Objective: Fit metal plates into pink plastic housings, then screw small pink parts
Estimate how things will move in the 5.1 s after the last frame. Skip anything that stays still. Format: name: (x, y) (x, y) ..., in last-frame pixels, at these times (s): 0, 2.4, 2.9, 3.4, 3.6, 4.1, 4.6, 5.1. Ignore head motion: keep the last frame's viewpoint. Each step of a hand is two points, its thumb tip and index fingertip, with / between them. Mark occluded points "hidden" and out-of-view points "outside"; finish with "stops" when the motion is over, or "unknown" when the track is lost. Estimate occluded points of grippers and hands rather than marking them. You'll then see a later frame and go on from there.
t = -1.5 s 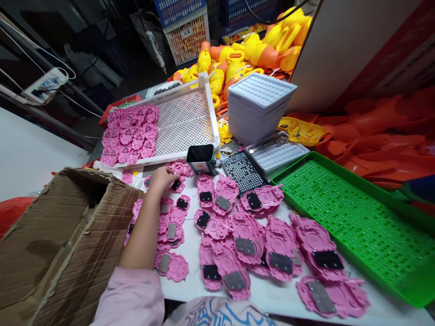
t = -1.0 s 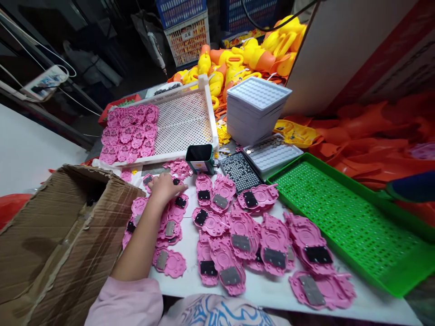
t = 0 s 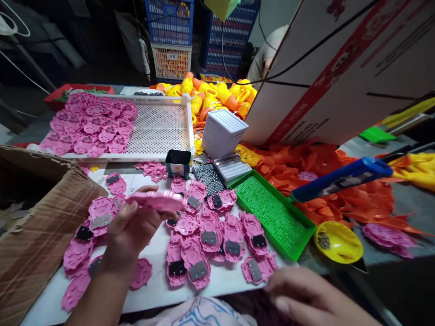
pink plastic housing with black plate: (156, 200) (148, 265) (154, 270) (161, 244) (164, 241) (147, 232) (141, 230) (155, 231)
right hand: (266, 279)/(262, 281) (172, 230)/(171, 234) (171, 231)/(168, 242) (183, 220)/(187, 232) (179, 216)/(188, 230) (148, 187)/(153, 187) (148, 190)/(151, 183) (176, 206)/(176, 203)

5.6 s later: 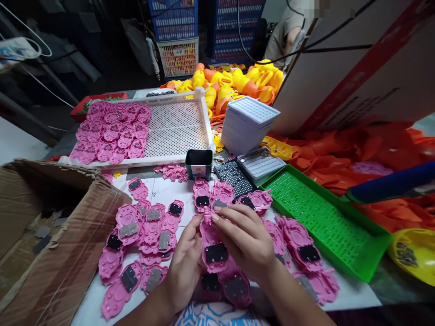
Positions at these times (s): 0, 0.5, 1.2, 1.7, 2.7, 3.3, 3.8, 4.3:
pink plastic housing with black plate: (213, 243) (204, 255) (202, 267) (203, 269) (203, 240) (279, 209) (262, 209) (258, 220)
small pink plastic part: (209, 214) (203, 236) (199, 229) (200, 230) hidden hidden hidden hidden
left hand: (198, 235)/(206, 217) (194, 239)/(197, 238) (202, 237)/(204, 233) (203, 237)/(204, 235) (198, 233)/(199, 223) (203, 236)/(208, 230) (203, 238)/(208, 235) (193, 247)/(194, 236)
right hand: (223, 228)/(211, 220) (212, 247)/(209, 237) (216, 264)/(204, 240) (217, 269)/(205, 242) (226, 291)/(219, 279) (285, 229)/(278, 217) (272, 225)/(256, 217) (265, 220)/(253, 215)

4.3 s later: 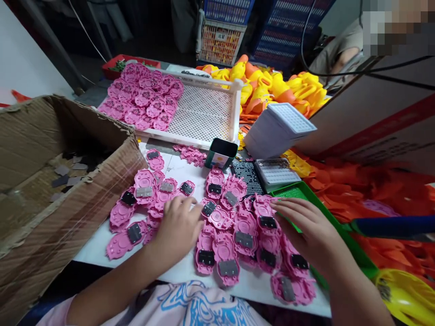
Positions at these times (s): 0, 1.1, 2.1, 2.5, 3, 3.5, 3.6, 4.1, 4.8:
pink plastic housing with grey plate: (144, 187) (144, 187) (143, 181) (184, 193) (247, 222) (236, 231) (239, 232) (225, 239) (212, 229)
left hand: (200, 221)/(202, 212) (181, 201)/(178, 189) (149, 192)/(154, 187) (179, 221)/(188, 222) (226, 255)/(244, 259) (224, 277)/(227, 285) (221, 282)/(225, 290) (230, 257)/(234, 248) (222, 250)/(218, 234)
right hand: (276, 217)/(266, 209) (241, 155)/(243, 152) (234, 152)/(236, 150) (254, 151)/(253, 152) (265, 195)/(258, 196) (245, 206)/(246, 205) (247, 208)/(248, 206) (238, 227)/(241, 222) (181, 165)/(185, 159)

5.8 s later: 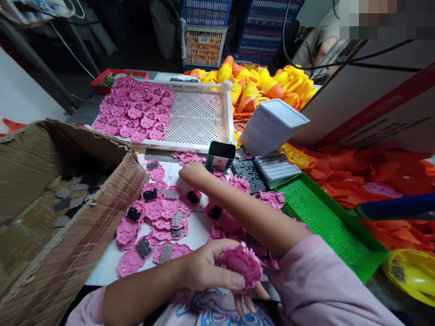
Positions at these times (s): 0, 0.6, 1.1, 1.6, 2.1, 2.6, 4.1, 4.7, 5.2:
pink plastic housing with grey plate: (241, 266) (228, 227) (238, 225) (232, 236) (228, 232) (217, 233) (225, 235) (232, 209) (218, 200)
pink plastic housing with black plate: (190, 199) (190, 199) (190, 199) (190, 199) (190, 199) (190, 199) (190, 199) (190, 199) (188, 189)
small pink plastic part: (204, 182) (244, 203) (231, 207) (225, 216) (224, 218) (212, 216) (210, 227) hidden hidden
left hand: (247, 286)/(258, 281) (217, 213)/(224, 209) (225, 213)/(222, 208) (222, 216)/(222, 225) (225, 222)/(222, 226) (214, 222)/(214, 225) (217, 240)/(220, 234) (193, 196)/(190, 187) (192, 196)/(182, 178)
right hand: (178, 182)/(180, 176) (246, 213)/(251, 209) (246, 220)/(234, 215) (238, 229)/(228, 221) (240, 232)/(230, 225) unknown

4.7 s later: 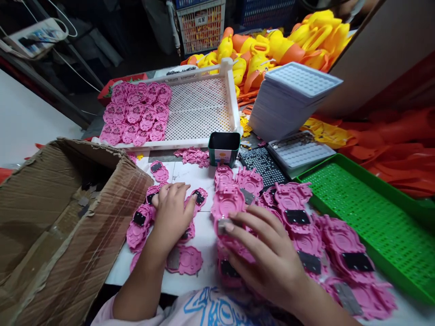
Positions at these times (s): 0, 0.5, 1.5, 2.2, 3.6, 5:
pink plastic housing with grey plate: (228, 214) (215, 202) (195, 186) stops
pink plastic housing with black plate: (197, 199) (189, 189) (179, 183) (175, 186) (197, 212) (189, 222)
left hand: (194, 196)/(191, 187) (194, 196)/(183, 178) (184, 189)/(168, 172) (186, 189)/(171, 177) (199, 212)/(186, 199) (191, 227)/(178, 189)
right hand: (235, 242)/(225, 228) (215, 224)/(209, 206) (198, 202)/(198, 201) (248, 144)/(253, 139) (228, 224)/(232, 221) (209, 206)/(209, 215)

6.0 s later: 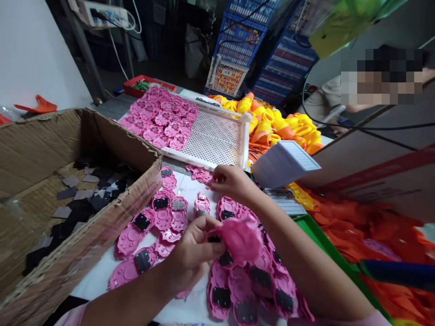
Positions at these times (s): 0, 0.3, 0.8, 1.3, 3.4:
pink plastic housing with black plate: (237, 239) (228, 233) (246, 261) (249, 263) (207, 212)
small pink plastic part: (208, 182) (257, 220) (247, 235) (244, 238) hidden
left hand: (223, 245)/(219, 231) (241, 246)/(225, 220) (252, 277)/(243, 249) (258, 274)/(249, 249) (208, 205)/(206, 196)
right hand: (204, 185)/(212, 183) (265, 222)/(250, 212) (250, 242)/(251, 236) (247, 243)/(248, 237) unknown

